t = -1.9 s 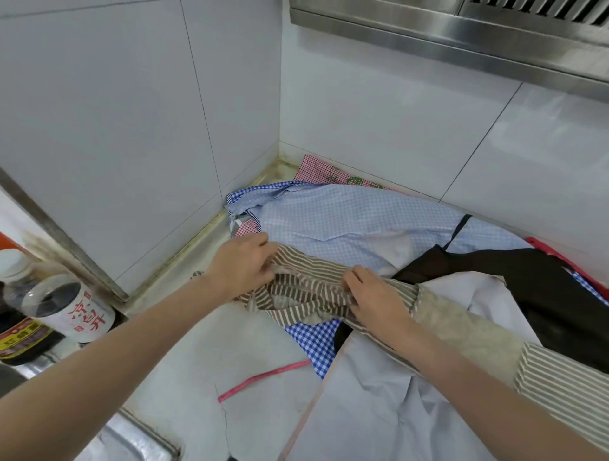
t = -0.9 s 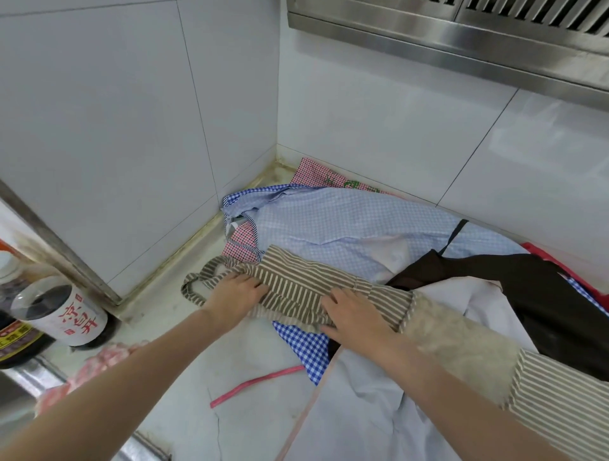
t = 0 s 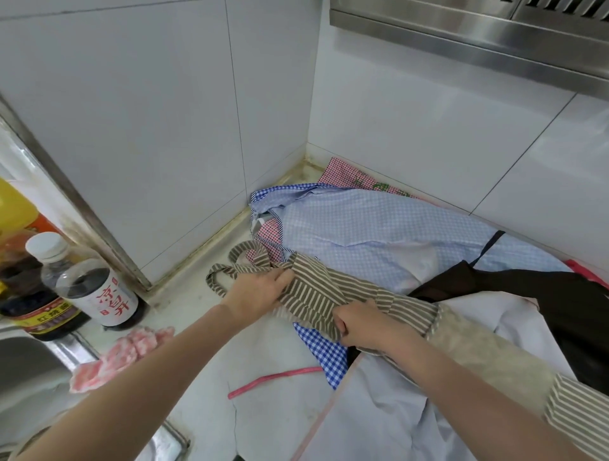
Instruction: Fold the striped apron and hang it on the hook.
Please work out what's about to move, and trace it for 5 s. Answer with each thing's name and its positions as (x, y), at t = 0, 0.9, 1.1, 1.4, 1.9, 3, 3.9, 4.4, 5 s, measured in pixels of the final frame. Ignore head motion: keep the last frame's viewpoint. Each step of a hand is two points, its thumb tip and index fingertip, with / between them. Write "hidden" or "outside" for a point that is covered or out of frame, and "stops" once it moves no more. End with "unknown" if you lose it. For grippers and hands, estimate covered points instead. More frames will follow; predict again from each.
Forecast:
brown and white striped apron: (447, 333) (372, 329) (389, 307) (396, 308) (386, 288) (394, 328) (387, 320) (383, 312) (379, 306)
left hand: (276, 311)/(286, 285) (283, 287)/(280, 269) (273, 215)/(268, 203) (320, 223)/(313, 223) (328, 268)/(338, 270) (386, 418)/(370, 415) outside/(397, 449) (385, 401)/(368, 403) (408, 423)/(429, 378)
right hand: (341, 335)/(343, 331) (311, 282)/(312, 275) (309, 223)/(305, 212) (353, 200)/(353, 178) (368, 316)/(361, 289) (453, 421)/(434, 399) (444, 376)/(447, 397) (434, 358)/(435, 372) (436, 353)/(444, 374)

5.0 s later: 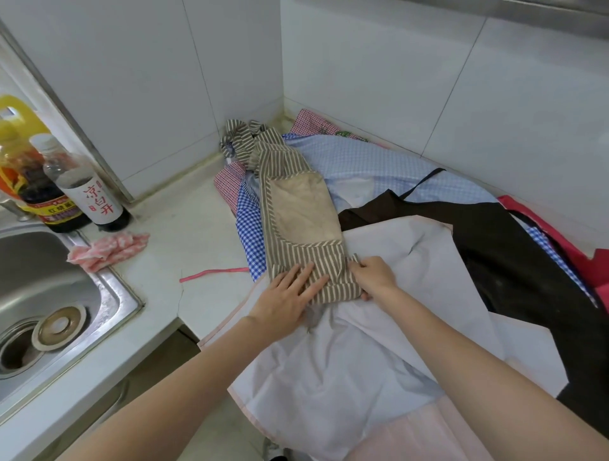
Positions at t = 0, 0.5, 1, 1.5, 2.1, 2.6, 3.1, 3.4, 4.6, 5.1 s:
brown and white striped apron: (299, 214) (295, 213) (294, 206) (294, 212) (292, 210) (284, 199) (284, 194) (286, 193) (266, 224) (263, 221)
left hand: (312, 308)/(329, 269) (291, 304)/(286, 265) (271, 252)/(273, 260) (279, 246)/(268, 230) (280, 274)/(285, 243) (262, 240)/(261, 251) (285, 256)/(292, 234) (282, 256)/(300, 221) (260, 235)/(248, 241) (258, 274)/(267, 233)
right hand: (350, 260)/(354, 276) (338, 295)/(321, 259) (328, 258)/(325, 252) (330, 241)/(331, 259) (324, 275)/(315, 241) (310, 232)/(312, 240) (313, 219)/(324, 234) (310, 255)/(308, 216) (286, 254)/(283, 246) (287, 237)/(289, 230)

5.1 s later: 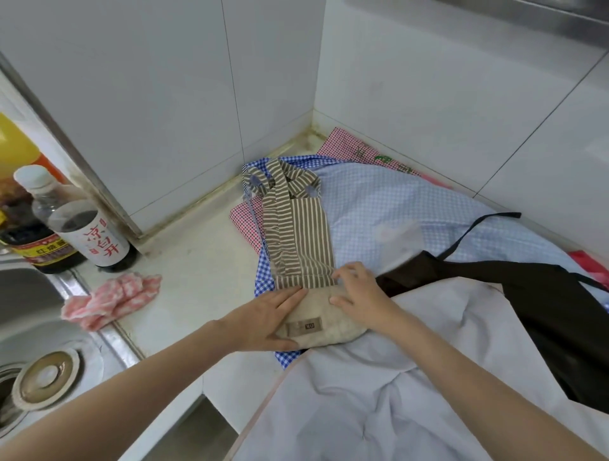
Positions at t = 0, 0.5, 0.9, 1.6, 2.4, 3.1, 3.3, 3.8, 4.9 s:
brown and white striped apron: (303, 271) (297, 259) (298, 250) (299, 239) (302, 273) (321, 270) (327, 246) (351, 209) (368, 135)
left hand: (302, 345)/(306, 285) (270, 253)/(287, 269) (268, 241)/(280, 266) (298, 285)/(306, 238) (290, 280)/(286, 254) (314, 280)/(311, 241) (317, 247)/(312, 210) (339, 203)/(335, 159) (351, 110)/(339, 122)
right hand: (331, 291)/(331, 281) (324, 307)/(318, 292) (304, 268)/(304, 261) (307, 278)/(303, 245) (293, 243)/(305, 239) (343, 211)/(345, 193) (379, 251)/(371, 233) (413, 253)/(397, 250) (369, 224)/(385, 231)

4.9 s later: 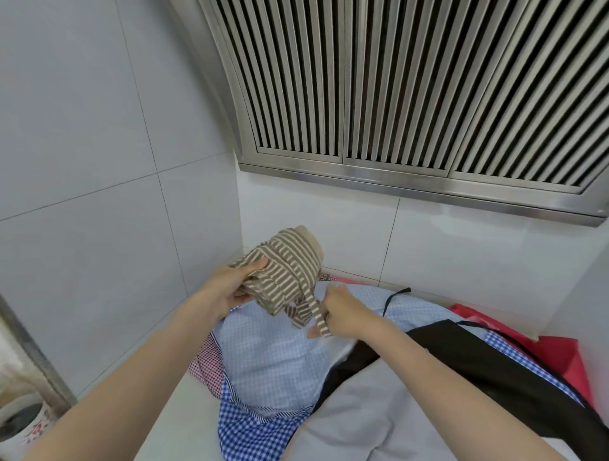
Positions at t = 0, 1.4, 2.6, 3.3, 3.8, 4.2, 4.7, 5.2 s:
brown and white striped apron: (285, 271) (310, 235) (347, 357) (353, 345) (365, 369) (357, 358) (361, 359) (343, 345)
left hand: (270, 259)/(264, 267) (280, 238)/(287, 236) (333, 307)/(339, 305) (330, 304)/(325, 300) (322, 327)/(315, 318) (331, 324)/(324, 315) (334, 335)/(336, 324) (317, 318)/(312, 317)
right hand: (305, 332)/(318, 333) (375, 206)/(362, 205) (325, 329)/(314, 306) (339, 297)/(338, 293) (339, 316)/(341, 311) (345, 300)/(344, 296) (355, 312)/(367, 301) (343, 298)/(346, 293)

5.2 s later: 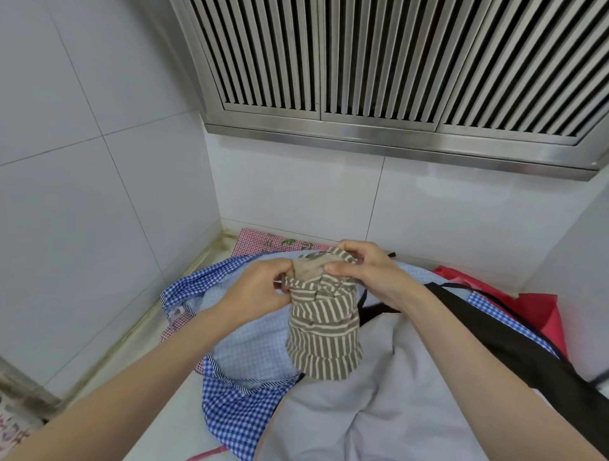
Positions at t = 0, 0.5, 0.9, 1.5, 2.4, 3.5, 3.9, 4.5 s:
brown and white striped apron: (324, 318) (315, 341) (334, 348) (329, 342) (334, 371) (344, 310) (360, 312) (377, 332)
left hand: (297, 291)/(291, 291) (292, 293)/(297, 293) (314, 297)/(318, 284) (319, 303)/(315, 300) (331, 348)/(335, 342) (326, 325)/(320, 289) (312, 313)/(341, 297) (346, 334)/(350, 303)
right hand: (323, 269)/(326, 263) (294, 274)/(316, 281) (310, 267)/(328, 281) (330, 265)/(345, 282) (332, 339)/(337, 317) (368, 286)/(369, 277) (356, 282)/(352, 282) (388, 263)/(404, 281)

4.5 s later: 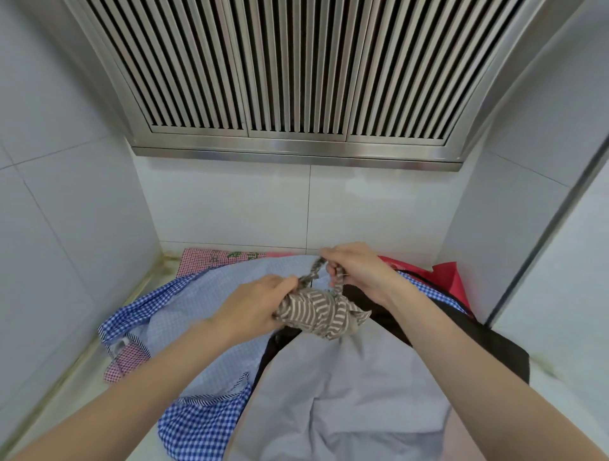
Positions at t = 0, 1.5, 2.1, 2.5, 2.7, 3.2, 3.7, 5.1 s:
brown and white striped apron: (319, 310) (348, 295) (319, 246) (332, 261) (338, 273) (331, 225) (401, 254) outside
left hand: (295, 319)/(294, 290) (325, 302)/(328, 290) (298, 252)/(309, 240) (312, 258)/(318, 241) (339, 249)/(337, 235) (327, 216)/(333, 215) (395, 252)/(391, 237) outside
right hand: (320, 250)/(333, 262) (355, 210)/(344, 209) (340, 203)/(342, 216) (361, 218)/(353, 231) (357, 205)/(374, 230) (368, 273)/(371, 269) (510, 215)/(511, 215) outside

